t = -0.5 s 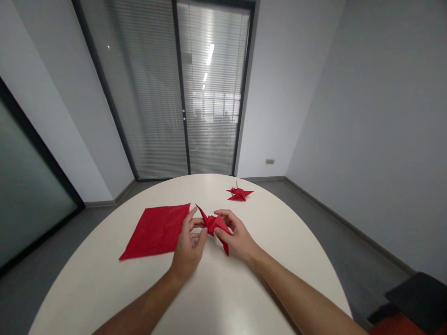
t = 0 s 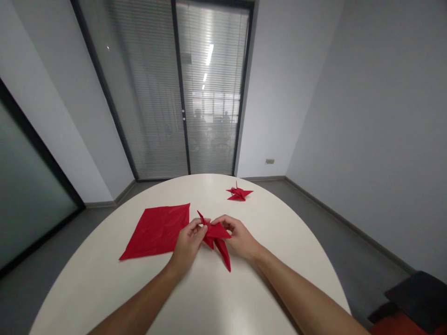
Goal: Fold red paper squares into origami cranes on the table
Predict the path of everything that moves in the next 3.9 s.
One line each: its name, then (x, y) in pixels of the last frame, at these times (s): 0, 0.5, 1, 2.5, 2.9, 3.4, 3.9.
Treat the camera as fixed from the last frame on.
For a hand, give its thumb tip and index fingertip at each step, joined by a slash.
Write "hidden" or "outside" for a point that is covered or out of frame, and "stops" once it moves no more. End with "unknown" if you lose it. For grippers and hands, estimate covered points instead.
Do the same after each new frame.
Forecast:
red origami paper: (214, 234) (217, 225) (217, 223) (206, 231) (203, 226) (206, 226) (210, 230)
left hand: (208, 225)/(210, 220) (209, 233)/(212, 232) (216, 240)/(214, 235) (206, 223)/(202, 231) (201, 220)/(196, 228) (206, 223)/(202, 228) (209, 227)/(207, 231)
right hand: (213, 233)/(211, 225) (222, 214)/(224, 219) (221, 215)/(221, 213) (205, 244)/(211, 212) (207, 242)/(212, 234) (209, 235)/(212, 223) (218, 225)/(212, 224)

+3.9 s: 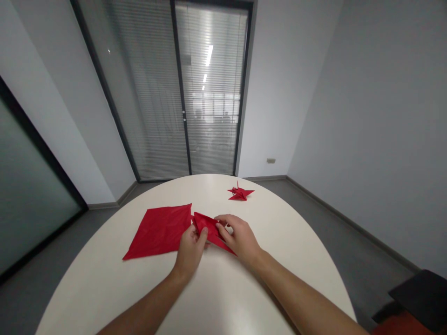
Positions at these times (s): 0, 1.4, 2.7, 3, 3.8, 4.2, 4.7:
red origami paper: (211, 230) (219, 229) (206, 221) (202, 213) (214, 219) (208, 228) (198, 215)
left hand: (210, 227)/(208, 230) (210, 224)/(207, 230) (188, 215)/(188, 211) (186, 210)/(185, 212) (188, 214)/(194, 206) (190, 215)/(190, 213) (174, 206)/(170, 219)
right hand: (219, 224)/(213, 224) (227, 211)/(228, 213) (238, 210)/(237, 209) (237, 219)/(230, 193) (239, 203)/(244, 191) (238, 206)/(236, 200) (239, 206)/(238, 200)

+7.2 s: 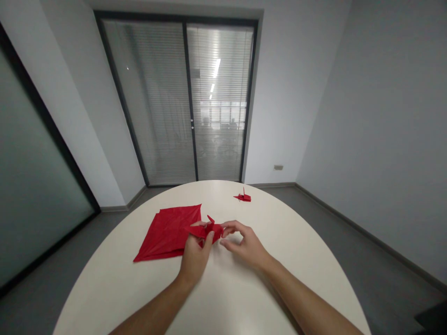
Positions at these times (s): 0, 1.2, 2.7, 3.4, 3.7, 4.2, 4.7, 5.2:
red origami paper: (208, 232) (220, 233) (230, 241) (225, 237) (221, 234) (223, 236) (222, 234) (220, 243)
left hand: (212, 231)/(209, 225) (216, 232)/(212, 232) (223, 249)/(223, 241) (220, 239)/(217, 236) (216, 235)/(211, 233) (224, 240)/(218, 233) (218, 234)/(216, 238) (214, 232)/(212, 234)
right hand: (221, 241)/(219, 228) (230, 237)/(220, 231) (228, 230)/(229, 219) (224, 234)/(225, 232) (224, 239)/(225, 219) (226, 229)/(228, 227) (223, 238)/(224, 227) (220, 245)/(222, 251)

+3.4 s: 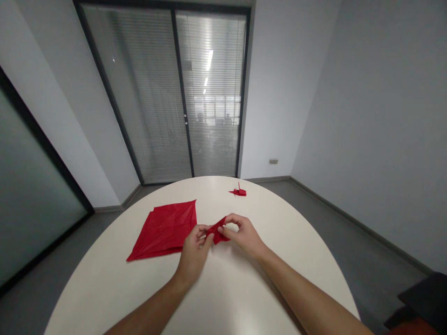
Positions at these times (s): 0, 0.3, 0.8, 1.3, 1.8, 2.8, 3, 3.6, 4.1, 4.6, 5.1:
red origami paper: (218, 232) (213, 228) (216, 230) (214, 228) (213, 237) (217, 230) (218, 232) (211, 224) (207, 224) (212, 231) (212, 233)
left hand: (215, 233)/(212, 231) (210, 230)/(206, 229) (218, 235)/(213, 228) (212, 229)/(211, 233) (208, 227)/(206, 230) (210, 233)/(212, 232) (208, 234)/(212, 234) (210, 228)/(206, 228) stops
right hand: (218, 229)/(219, 227) (218, 233)/(219, 214) (220, 224)/(223, 222) (217, 232)/(218, 221) (214, 240)/(217, 246) (217, 237)/(213, 223) (215, 245)/(214, 214) (214, 236)/(212, 232) (218, 235)/(209, 229) (217, 234)/(215, 226) (220, 234)/(215, 227)

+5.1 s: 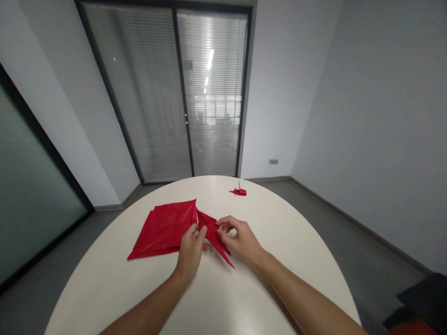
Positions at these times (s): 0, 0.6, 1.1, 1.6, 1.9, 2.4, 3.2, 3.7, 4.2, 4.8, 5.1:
red origami paper: (212, 232) (213, 231) (220, 233) (222, 231) (224, 222) (220, 226) (218, 222) (218, 226) (219, 227) (217, 229) (217, 224)
left hand: (211, 226)/(206, 233) (215, 230)/(213, 232) (210, 228)/(201, 215) (203, 225)/(202, 221) (206, 227)/(204, 221) (207, 228)/(207, 222) (213, 231)/(206, 219) (212, 230)/(212, 233) (215, 233)/(210, 227) (216, 239)/(206, 217) (212, 234)/(204, 220)
right hand: (220, 233)/(216, 226) (221, 233)/(216, 226) (227, 219)/(223, 219) (232, 212)/(229, 214) (233, 212)/(231, 215) (226, 215)/(223, 222) (220, 226)/(219, 220) (223, 224)/(223, 219) (223, 220)/(219, 216) (221, 222)/(213, 224) (224, 224)/(214, 221)

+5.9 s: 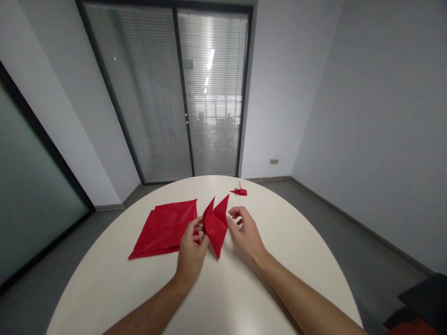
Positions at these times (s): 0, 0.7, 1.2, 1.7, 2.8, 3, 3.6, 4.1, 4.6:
red origami paper: (216, 224) (220, 224) (218, 219) (220, 230) (211, 234) (210, 232) (208, 232) (214, 234) (210, 238)
left hand: (208, 232)/(204, 218) (210, 233)/(211, 221) (206, 229)/(207, 222) (210, 230)/(210, 229) (207, 228)/(203, 226) (208, 228)/(203, 225) (211, 229)/(208, 228) (205, 232)/(205, 225) (197, 221)/(199, 224)
right hand: (226, 217)/(229, 216) (222, 221)/(225, 219) (228, 215)/(223, 216) (226, 217)/(224, 217) (219, 233)/(213, 220) (216, 238)/(209, 220) (223, 230)/(216, 227) (227, 223)/(219, 224) (223, 226)/(225, 218)

